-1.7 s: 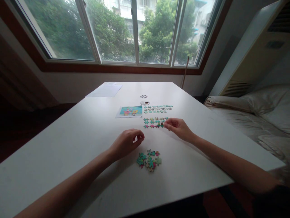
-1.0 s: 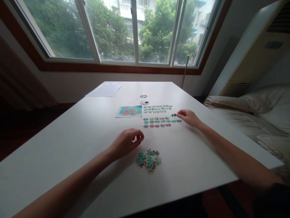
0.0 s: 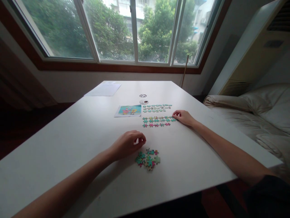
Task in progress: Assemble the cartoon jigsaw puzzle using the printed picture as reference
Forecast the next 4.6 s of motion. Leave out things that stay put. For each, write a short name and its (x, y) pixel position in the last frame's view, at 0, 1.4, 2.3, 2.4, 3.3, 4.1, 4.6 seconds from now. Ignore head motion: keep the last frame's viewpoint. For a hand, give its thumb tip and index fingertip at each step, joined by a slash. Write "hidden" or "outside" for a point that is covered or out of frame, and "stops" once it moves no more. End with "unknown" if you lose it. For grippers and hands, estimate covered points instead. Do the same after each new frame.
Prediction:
pink and green puzzle piece: (156, 152) (153, 142) (153, 130) (158, 124) (174, 124) stops
blue-green patterned puzzle piece: (150, 151) (149, 147) (149, 146) (149, 146) (148, 146) (149, 137) (152, 135)
left hand: (143, 142)/(144, 144) (147, 143)/(149, 141) (146, 135)/(147, 138) (145, 138)/(145, 139) (146, 146)/(149, 145) (149, 137)/(147, 138) (152, 137)/(148, 139)
right hand: (173, 116)/(173, 117) (155, 144)/(155, 142) (158, 129)/(158, 132) (162, 124)/(162, 127) (176, 122)/(178, 123) (158, 138)/(158, 138) (155, 137)/(155, 138)

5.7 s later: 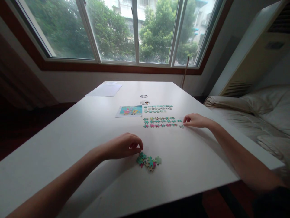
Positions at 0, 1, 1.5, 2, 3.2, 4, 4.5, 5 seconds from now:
teal puzzle piece: (142, 155) (144, 153) (153, 144) (155, 143) (186, 121) stops
green edge puzzle piece: (140, 160) (140, 160) (140, 160) (140, 160) (140, 158) (150, 141) (154, 142) (165, 123)
left hand: (139, 150)/(142, 152) (140, 151)/(142, 152) (150, 145)/(147, 146) (151, 144)/(149, 145) (138, 163)/(140, 159) (149, 141)/(148, 141) (153, 142)/(153, 143) (146, 144)/(146, 144)
right hand: (184, 126)/(184, 125) (169, 129)/(168, 130) (157, 145)/(157, 143) (159, 143)/(159, 144) (188, 121)/(191, 123) (167, 130)/(166, 131) (158, 143)/(159, 144) (168, 124)/(168, 126)

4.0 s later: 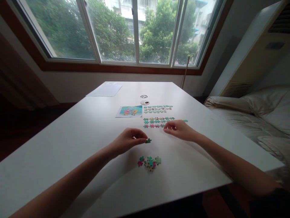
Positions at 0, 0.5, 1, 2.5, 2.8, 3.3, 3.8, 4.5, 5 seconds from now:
green edge puzzle piece: (149, 140) (153, 142) (163, 123) (167, 109) (170, 110) stops
magenta and teal puzzle piece: (141, 162) (141, 162) (141, 162) (138, 144) (138, 145) (140, 144) (141, 145) (143, 145) (144, 138)
left hand: (148, 141)/(147, 141) (152, 142)/(151, 143) (144, 144)/(144, 144) (137, 147)/(139, 146) (138, 148)/(139, 146) (138, 146)/(139, 146) (139, 146)/(139, 146) (140, 147)/(140, 147) (143, 141)/(142, 141)
right hand: (166, 130)/(165, 131) (157, 143)/(157, 144) (167, 124)/(167, 126) (170, 111)/(169, 111) (173, 111)/(172, 110) (173, 111)/(172, 110) (171, 108)/(172, 108) (171, 108)/(171, 107) (161, 126)/(159, 126)

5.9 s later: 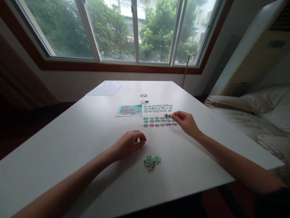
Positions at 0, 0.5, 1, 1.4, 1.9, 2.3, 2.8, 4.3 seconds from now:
magenta and teal puzzle piece: (168, 116) (183, 116) (186, 124) stops
pale green puzzle piece: (158, 159) (158, 159) (158, 159) (158, 159) (158, 159) (157, 160) (159, 147) (173, 106)
left hand: (142, 142)/(144, 143) (141, 143)/(143, 145) (142, 143)/(143, 146) (142, 143)/(144, 146) (145, 151)/(145, 150) (148, 171)/(149, 159) (153, 155)/(153, 148) (146, 160)/(147, 158)
right hand: (171, 117)/(171, 118) (184, 115)/(187, 117) (187, 123)/(189, 123) (186, 125)/(184, 124) (179, 125)/(180, 125) (160, 164)/(154, 160) (161, 150)/(163, 147) (175, 106)/(176, 108)

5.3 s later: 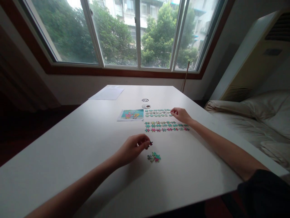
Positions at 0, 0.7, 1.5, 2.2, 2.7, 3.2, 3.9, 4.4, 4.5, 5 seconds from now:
pink and blue puzzle piece: (150, 143) (154, 144) (181, 127) (196, 130) stops
green and yellow puzzle piece: (150, 157) (150, 157) (150, 157) (153, 161) (152, 157) (155, 151) (164, 127) (175, 109) (179, 110) (179, 113)
left hand: (150, 142)/(150, 146) (153, 143)/(154, 145) (149, 153)/(151, 155) (149, 160)/(151, 159) (148, 159)/(147, 158) (155, 147)/(153, 148) (152, 149)/(154, 149) (155, 160)/(162, 157) (154, 160)/(161, 157) (155, 164)/(158, 157)
right hand: (171, 114)/(171, 114) (156, 146)/(156, 148) (183, 127)/(184, 129) (197, 132)/(197, 130) (195, 132)/(196, 130) (162, 149)/(161, 148) (166, 131)/(165, 133) (177, 111)/(177, 113) (180, 111)/(180, 113) (180, 114)/(180, 113)

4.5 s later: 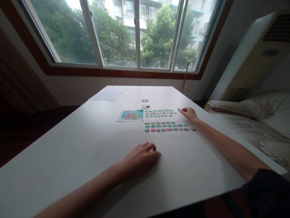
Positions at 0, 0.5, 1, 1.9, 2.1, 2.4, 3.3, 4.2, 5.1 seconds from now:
teal and red puzzle piece: (158, 157) (156, 156) (155, 146) (158, 148) (163, 131) (168, 125) (200, 129) hidden (200, 129)
light green and teal puzzle piece: (158, 156) (158, 156) (158, 156) (158, 156) (158, 156) (158, 156) (159, 158) (158, 146) (172, 118)
left hand: (155, 160)/(162, 157) (156, 163)/(159, 157) (154, 150)/(157, 144) (156, 150)/(156, 143) (150, 148)/(153, 143) (152, 155)/(156, 154) (154, 157)/(158, 158) (154, 145)/(154, 146) (148, 145)/(150, 147)
right hand: (180, 111)/(180, 113) (180, 114)/(180, 113) (170, 118)/(169, 118) (161, 149)/(161, 149) (166, 133)/(166, 135) (169, 127)/(170, 128) (203, 132)/(205, 132) (178, 128)/(179, 129) (173, 120)/(174, 123)

